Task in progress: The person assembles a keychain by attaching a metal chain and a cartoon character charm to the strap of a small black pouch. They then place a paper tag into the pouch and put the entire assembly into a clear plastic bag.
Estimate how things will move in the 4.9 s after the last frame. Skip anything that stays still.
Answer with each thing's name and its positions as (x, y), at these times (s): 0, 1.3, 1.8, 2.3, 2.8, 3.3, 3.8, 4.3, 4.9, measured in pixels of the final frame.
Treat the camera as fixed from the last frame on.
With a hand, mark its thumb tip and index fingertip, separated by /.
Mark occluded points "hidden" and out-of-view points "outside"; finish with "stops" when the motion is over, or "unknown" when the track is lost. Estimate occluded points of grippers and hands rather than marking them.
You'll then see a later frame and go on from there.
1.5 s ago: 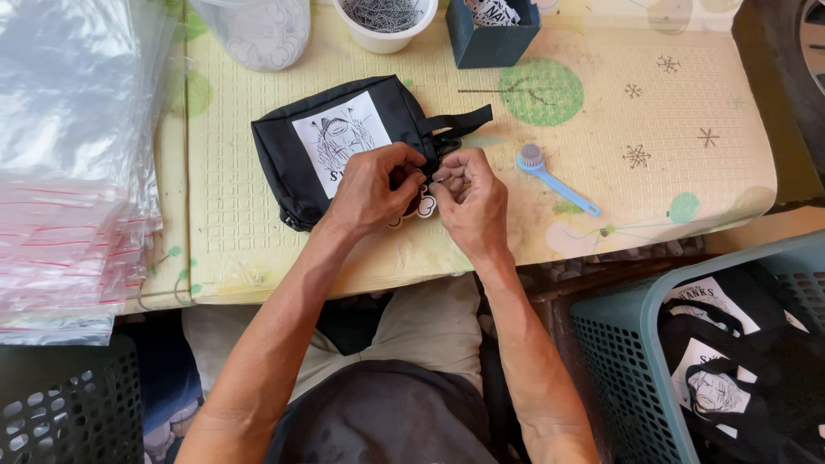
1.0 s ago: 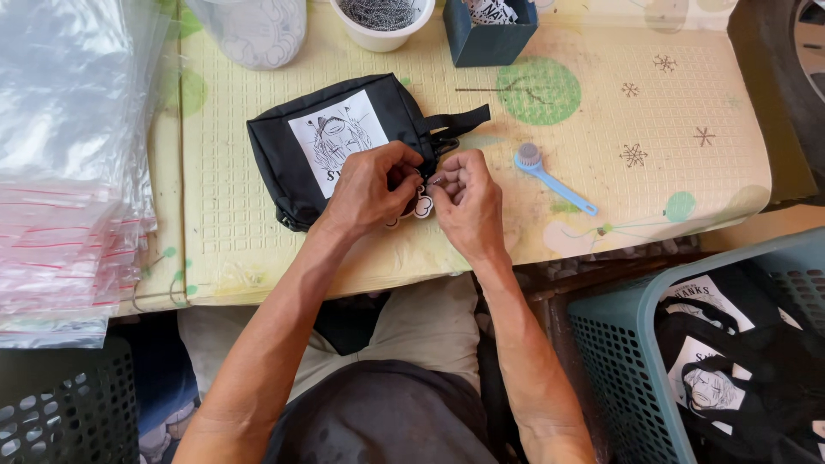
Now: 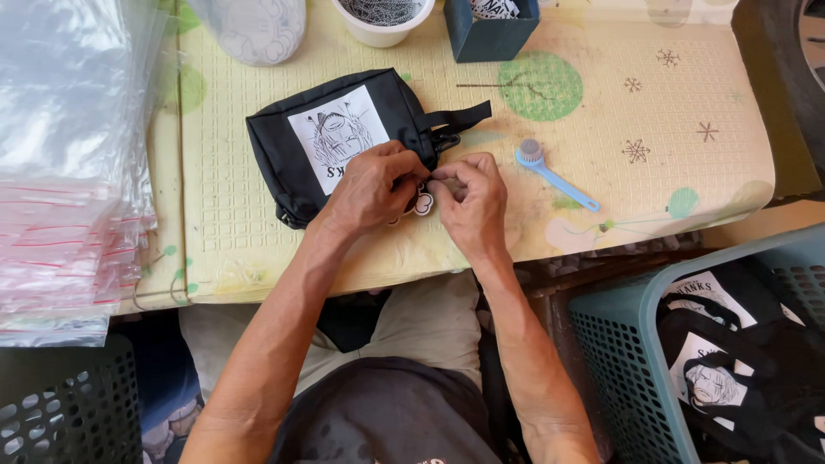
left hand: (415, 181)/(423, 180) (414, 180)/(422, 176) (414, 179)/(421, 177) (410, 169)/(420, 167) (415, 184)/(422, 161) (415, 180)/(423, 161) (414, 176)/(425, 170) (410, 180)/(417, 160) (411, 181)/(412, 155)

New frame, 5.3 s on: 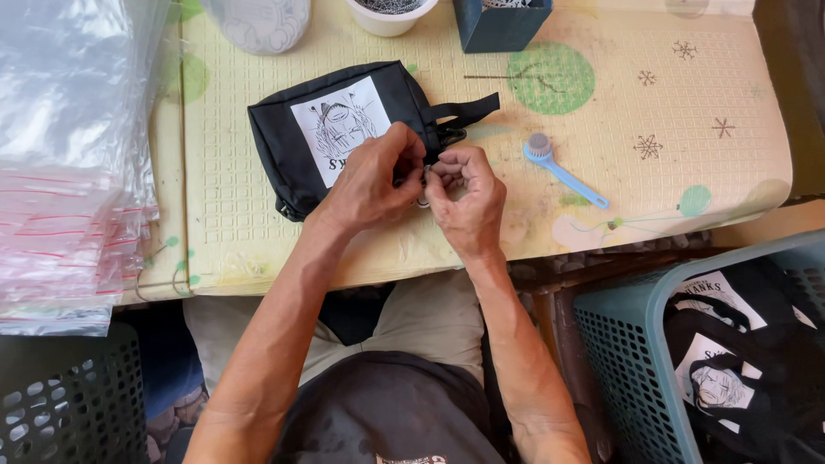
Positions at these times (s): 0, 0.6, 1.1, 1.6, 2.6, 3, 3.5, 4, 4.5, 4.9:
short metal ball chain: (427, 171) (427, 166) (429, 168) (424, 177) (434, 156) (439, 154) (435, 157) (434, 175) (433, 180) (441, 176)
left hand: (419, 177)/(420, 159) (421, 177)/(414, 159) (424, 181)/(418, 164) (412, 174)/(410, 160) (421, 162)/(428, 153) (421, 168)/(425, 158) (413, 177)/(420, 175) (411, 178)/(423, 173) stops
right hand: (432, 175)/(440, 164) (434, 167)/(444, 157) (437, 166)/(444, 160) (432, 178)/(446, 174) (435, 161)/(443, 150) (445, 153)/(451, 143) (443, 155)/(451, 151) (452, 169)/(448, 164) (442, 185)/(454, 159) (446, 179)/(453, 162)

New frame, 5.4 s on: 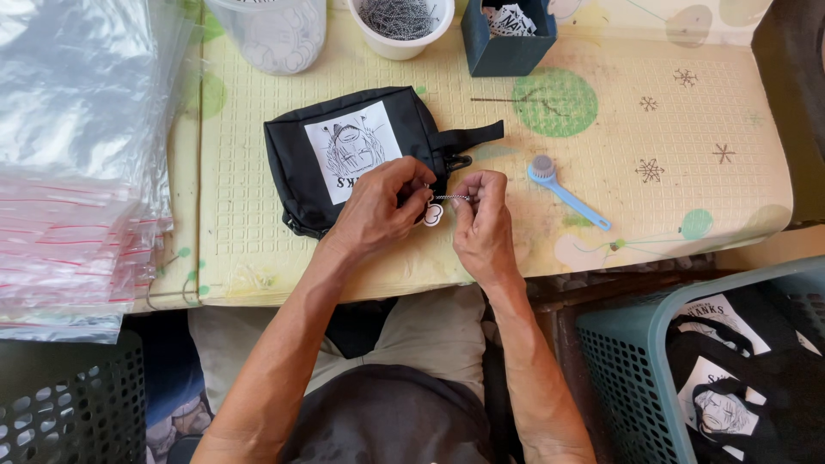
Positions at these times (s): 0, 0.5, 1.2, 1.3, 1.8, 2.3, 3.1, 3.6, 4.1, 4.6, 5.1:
short metal ball chain: (447, 197) (447, 196) (446, 197) (447, 200) (445, 203) (441, 202) (441, 205) (434, 199) (432, 194) stops
left hand: (425, 193)/(432, 184) (427, 195)/(422, 190) (425, 196)/(418, 192) (425, 196)/(418, 193) (424, 197)/(418, 192) (425, 196)/(417, 191) (424, 191)/(415, 190) (426, 192)/(422, 188) (422, 188)/(422, 176) (427, 198)/(418, 187) (425, 201)/(416, 182)
right hand: (461, 197)/(470, 183) (463, 197)/(467, 188) (469, 198)/(468, 186) (465, 201)/(466, 184) (463, 198)/(458, 196) (449, 205)/(446, 205) (454, 213)/(440, 198) (438, 201)/(437, 192) (438, 198)/(441, 195) (438, 197)/(436, 200) (432, 200)/(432, 203)

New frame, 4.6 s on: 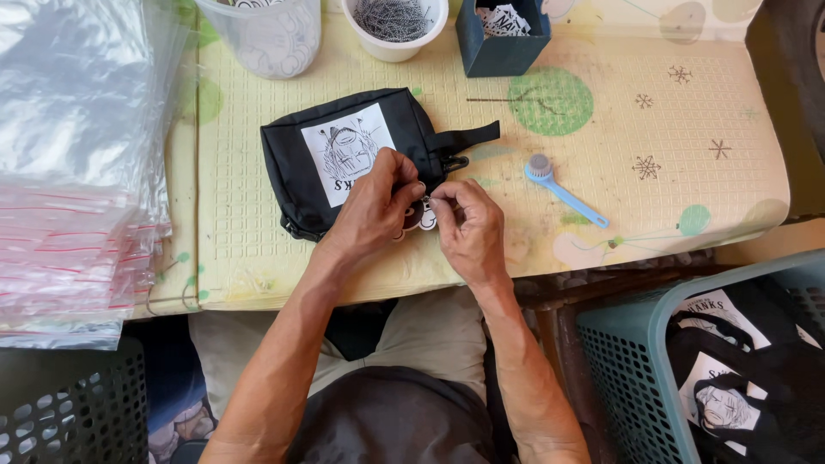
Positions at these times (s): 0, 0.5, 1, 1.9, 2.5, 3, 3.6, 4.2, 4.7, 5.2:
left hand: (425, 198)/(416, 187) (423, 201)/(414, 182) (420, 197)/(416, 175) (419, 202)/(421, 185) (418, 200)/(422, 183) (420, 202)/(420, 185) (419, 204)/(420, 186) (419, 200)/(410, 189) (439, 224)/(429, 183) (431, 227)/(430, 197)

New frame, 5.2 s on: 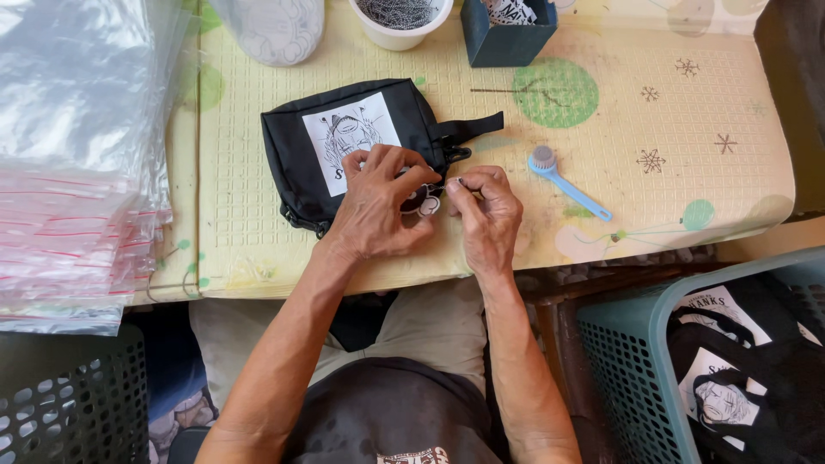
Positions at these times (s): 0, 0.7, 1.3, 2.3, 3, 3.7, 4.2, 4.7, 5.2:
cartoon skull-and-crossbones charm: (412, 198) (402, 189) (402, 171) (407, 166) (408, 167) (418, 207) (436, 205) (413, 188) (408, 182)
short metal ball chain: (441, 187) (443, 187) (447, 187) (442, 195) (444, 193) (441, 181) (437, 166) (434, 160) (438, 168)
left hand: (434, 217)/(433, 187) (425, 203)/(431, 179) (423, 192)/(428, 189) (425, 198)/(428, 196) (426, 199)/(432, 194) (417, 166)/(421, 148) (442, 221)/(421, 147) (407, 174)/(387, 129) (401, 154)/(374, 123)
right hand: (453, 184)/(450, 188) (455, 183)/(457, 195) (453, 185)/(453, 195) (444, 193)/(442, 199) (447, 189)/(446, 196) (444, 167)/(448, 171) (435, 154)/(433, 154) (438, 154)/(435, 154) (441, 150)/(441, 156)

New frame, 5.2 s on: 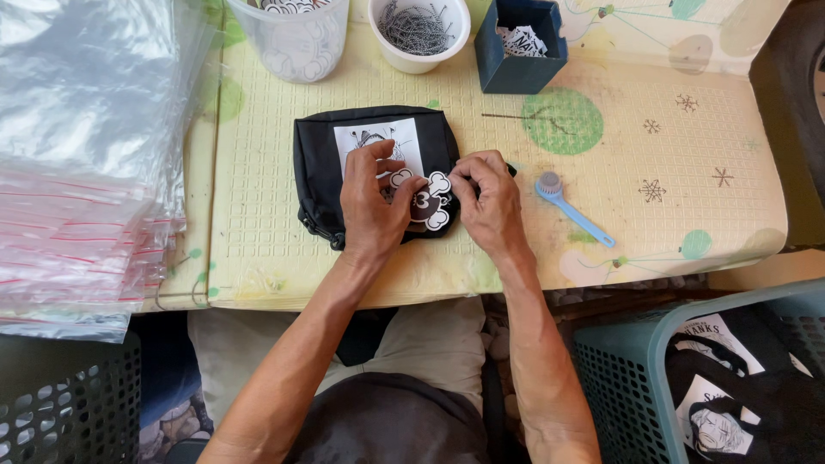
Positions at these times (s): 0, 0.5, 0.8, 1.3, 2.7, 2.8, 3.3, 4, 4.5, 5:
small black pouch with printed white patch: (378, 173) (393, 175) stops
short metal ball chain: (449, 189) (453, 200) (448, 189) hidden (457, 216) (457, 216) (457, 216) (457, 216) hidden hidden
white paper tag with black lettering: hidden hidden hidden hidden hidden hidden (519, 37) (561, 3) (399, 149) (398, 161)
left hand: (414, 175)/(391, 145) (429, 180)/(409, 154) (376, 202)/(346, 170) (379, 202)/(346, 166) (405, 208)/(354, 125) (404, 206)/(354, 126) (415, 215)/(350, 122) (413, 208)/(348, 123) (412, 209)/(351, 127) (403, 196)/(376, 143)
right hand: (453, 173)/(453, 179) (451, 197)/(454, 188) (448, 190)/(451, 184) (451, 185)/(443, 179) (511, 72)/(511, 64) (548, 33)/(541, 37) (511, 49)/(527, 29) outside (416, 142)/(410, 140) (423, 183)/(418, 159)

